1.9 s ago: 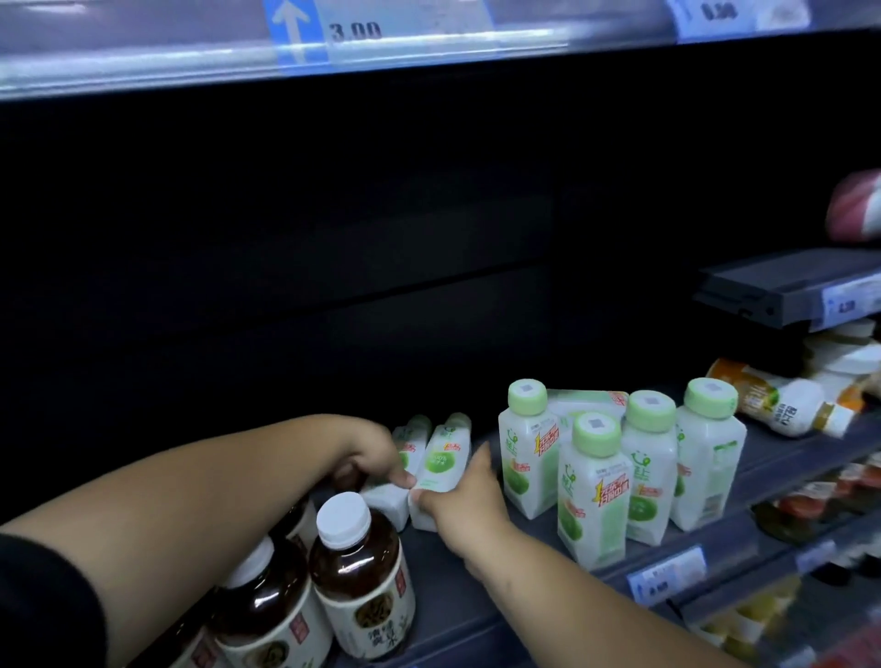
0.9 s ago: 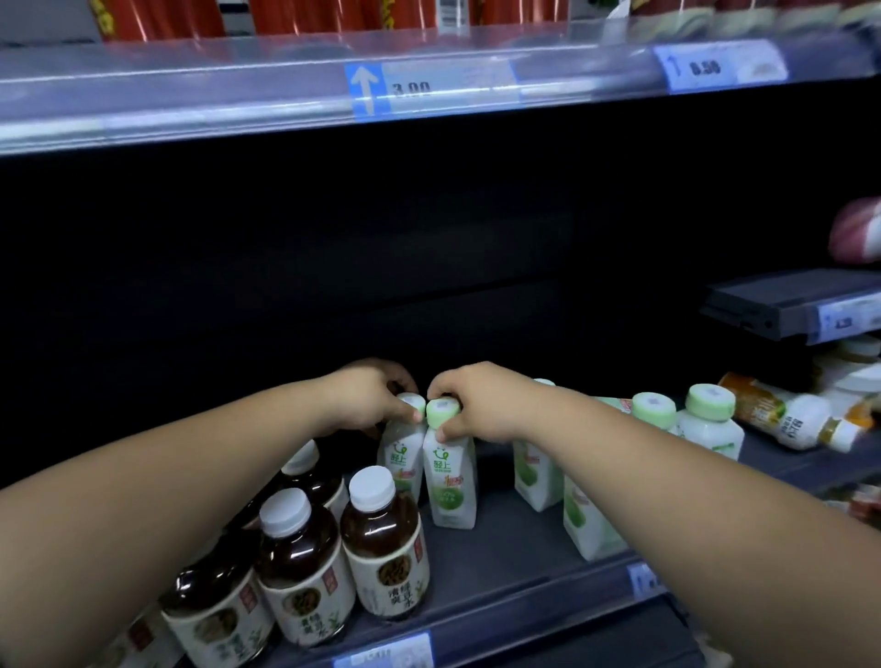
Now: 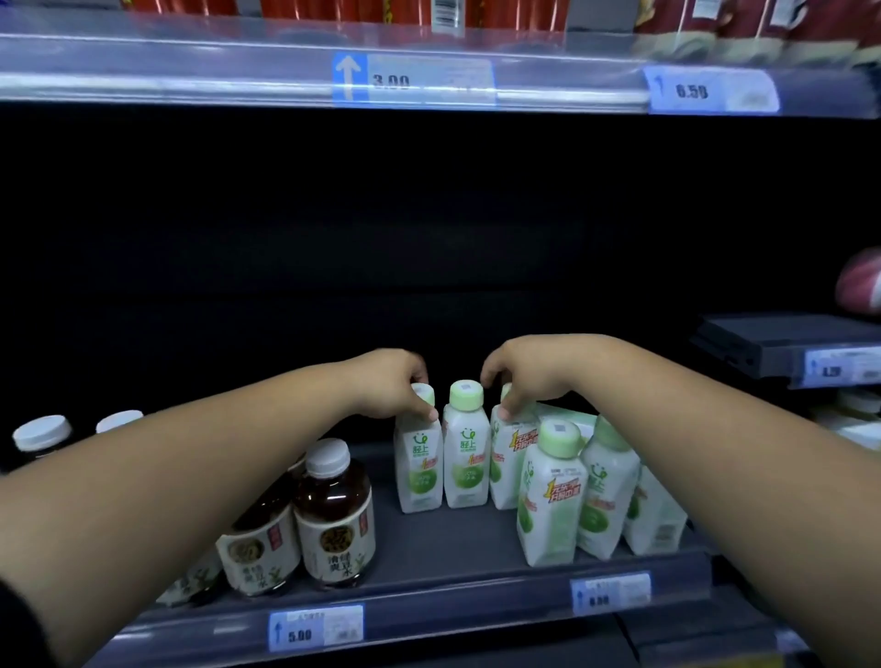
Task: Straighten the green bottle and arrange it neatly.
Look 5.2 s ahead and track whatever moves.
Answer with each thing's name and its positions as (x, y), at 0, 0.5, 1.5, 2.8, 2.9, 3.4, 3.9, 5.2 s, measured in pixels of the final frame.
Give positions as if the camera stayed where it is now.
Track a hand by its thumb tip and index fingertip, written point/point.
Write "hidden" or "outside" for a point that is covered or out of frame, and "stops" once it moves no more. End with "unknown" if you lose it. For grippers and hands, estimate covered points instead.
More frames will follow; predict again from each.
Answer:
white bottle with green cap: (418, 455) (486, 453) (486, 453) (423, 420) (417, 426) hidden hidden hidden
white bottle with green cap: (465, 448) (465, 448) (465, 448) (456, 419) (454, 425) hidden hidden hidden
white bottle with green cap: (512, 452) (536, 395) (514, 506) (485, 510) stops
white bottle with green cap: (552, 496) (552, 496) (430, 511) (428, 524) stops
white bottle with green cap: (606, 489) (606, 489) (606, 489) (606, 489) (606, 489) (606, 489) (598, 490) (520, 463)
white bottle with green cap: (655, 510) (655, 510) (655, 510) (655, 510) (655, 510) (655, 510) (679, 486) (569, 454)
left hand: (437, 415)/(425, 393) (516, 397)/(510, 352) (446, 497)/(432, 450) (423, 427)/(431, 410) (421, 433)/(433, 414) (595, 437)/(599, 396) (620, 450)/(614, 422) (592, 418)/(586, 381)
right hand: (498, 420)/(482, 388) (543, 372)/(514, 343) (522, 463)/(481, 449) (456, 423)/(449, 405) (455, 429)/(443, 406) (630, 415)/(605, 404) (669, 455)/(637, 421) (591, 420)/(580, 391)

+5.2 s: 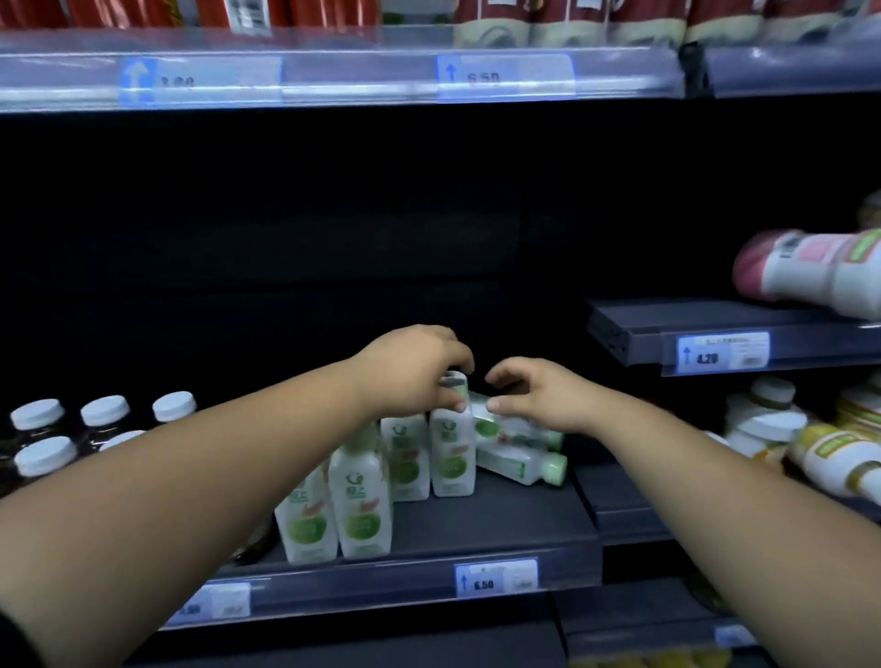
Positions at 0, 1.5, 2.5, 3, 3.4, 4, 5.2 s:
white bottle with green cap: (405, 455) (405, 455) (405, 455) (395, 402) (397, 398) hidden (398, 403)
white bottle with green cap: (453, 441) (453, 409) (453, 409) (442, 403) (445, 397) (440, 420) (446, 404)
white bottle with green cap: (520, 461) (550, 448) (425, 490) (405, 485) stops
white bottle with green cap: (509, 427) (581, 426) (482, 481) (460, 483) (460, 483) (463, 488) (456, 478)
left hand: (470, 405)/(474, 370) (580, 411)/(555, 384) (442, 454)/(447, 404) (395, 378)/(395, 371) (380, 388)/(390, 377) (424, 454)/(413, 436) (383, 483)/(371, 399)
right hand: (484, 408)/(483, 380) (612, 440)/(613, 408) (469, 432)/(466, 416) (437, 388)/(438, 390) (434, 384)/(430, 369) (417, 375)/(417, 371) (403, 526)/(447, 423)

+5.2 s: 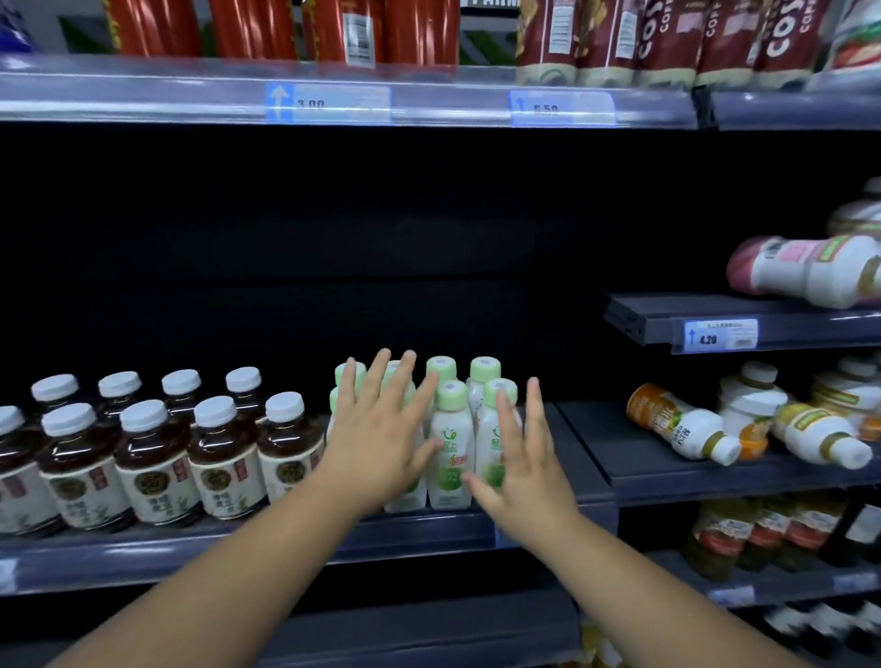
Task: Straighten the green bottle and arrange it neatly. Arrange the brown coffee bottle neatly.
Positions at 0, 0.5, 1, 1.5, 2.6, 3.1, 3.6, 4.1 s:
brown Costa coffee bottle: (731, 40) (731, 40) (731, 40) (731, 40) (731, 40) outside outside outside
brown Costa coffee bottle: (790, 40) (790, 40) (790, 40) (790, 40) outside outside outside outside
left hand: (445, 438)/(430, 370) (465, 532)/(462, 445) (624, 515)/(622, 434) (659, 261)/(626, 178) (792, 12)/outside (822, 11)/outside (767, 31)/outside (784, 25)/outside
right hand: (458, 477)/(502, 386) (479, 504)/(507, 427) (636, 497)/(652, 430) (700, 257)/(677, 171) outside (824, 9)/outside (784, 18)/outside (791, 21)/outside

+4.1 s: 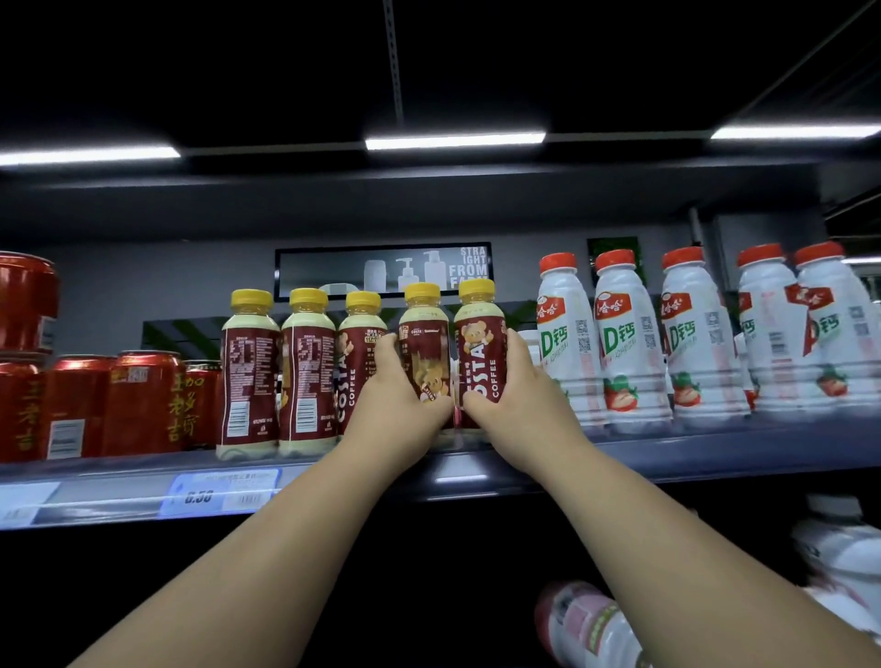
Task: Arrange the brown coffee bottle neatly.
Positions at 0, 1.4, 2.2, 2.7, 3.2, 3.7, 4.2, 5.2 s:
left hand: (456, 392)/(401, 331) (456, 394)/(397, 325) (463, 399)/(396, 330) (472, 400)/(416, 329) (297, 421)/(266, 347) (273, 397)/(217, 324) (272, 397)/(212, 332) (389, 412)/(357, 330)
right hand: (463, 388)/(496, 336) (463, 394)/(504, 306) (469, 388)/(511, 312) (473, 388)/(507, 310) (312, 416)/(323, 332) (348, 395)/(385, 316) (332, 391)/(374, 313) (464, 408)/(484, 323)

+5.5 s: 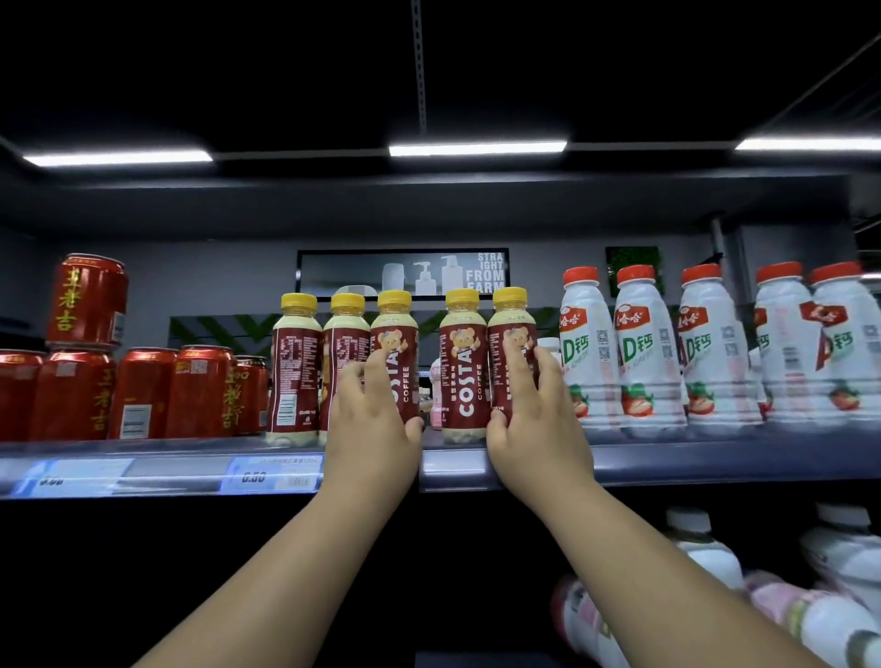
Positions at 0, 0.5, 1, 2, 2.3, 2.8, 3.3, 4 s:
brown Costa coffee bottle: (295, 369) (295, 369) (295, 369) (283, 367) (266, 363) stops
brown Costa coffee bottle: (395, 361) (396, 359) (415, 361) stops
left hand: (418, 415)/(378, 347) (424, 397)/(370, 342) (444, 398)/(395, 335) (305, 408)/(264, 333) (294, 406)/(249, 332) (290, 400)/(241, 339) (290, 400)/(245, 343) (290, 405)/(246, 347)
right hand: (497, 406)/(513, 331) (496, 407)/(513, 332) (501, 407)/(515, 334) (306, 410)/(333, 340) (303, 403)/(355, 324) (302, 401)/(369, 328) (297, 407)/(364, 330) (312, 404)/(362, 324)

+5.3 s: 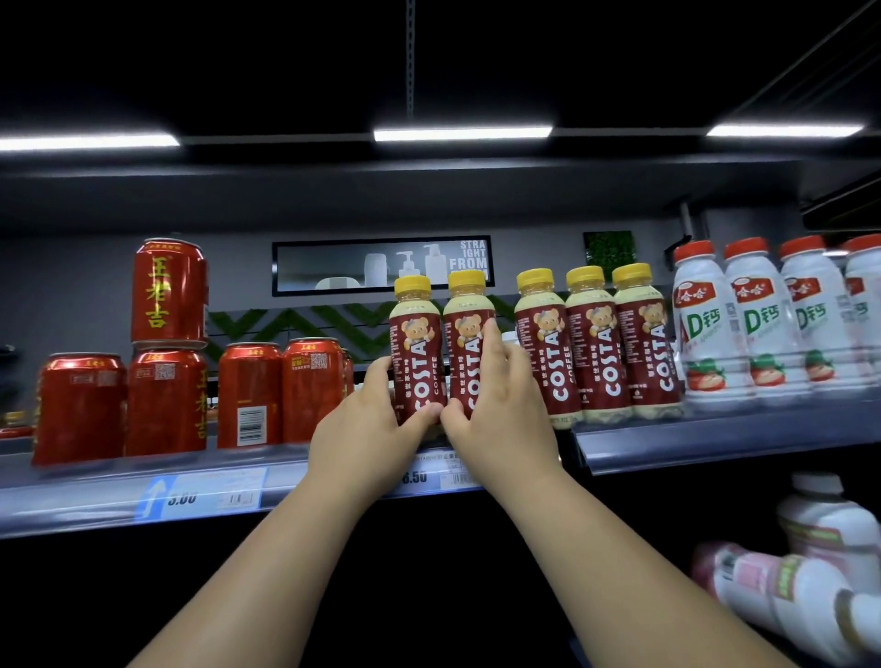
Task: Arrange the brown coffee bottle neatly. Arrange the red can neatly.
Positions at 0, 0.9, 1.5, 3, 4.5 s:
brown Costa coffee bottle: (416, 354) (445, 356) stops
brown Costa coffee bottle: (469, 347) (497, 351) stops
red herbal tea can: (251, 395) (251, 395) (251, 395) (243, 393) (304, 386)
red herbal tea can: (315, 388) (315, 388) (315, 388) (310, 388) (359, 380)
left hand: (436, 397)/(394, 349) (478, 397)/(419, 324) (613, 426)/(576, 358) (273, 424)/(248, 352) (316, 412)/(272, 355)
right hand: (446, 393)/(494, 312) (558, 406)/(579, 334) (610, 422)/(611, 351) (274, 422)/(352, 333) (331, 400)/(384, 330)

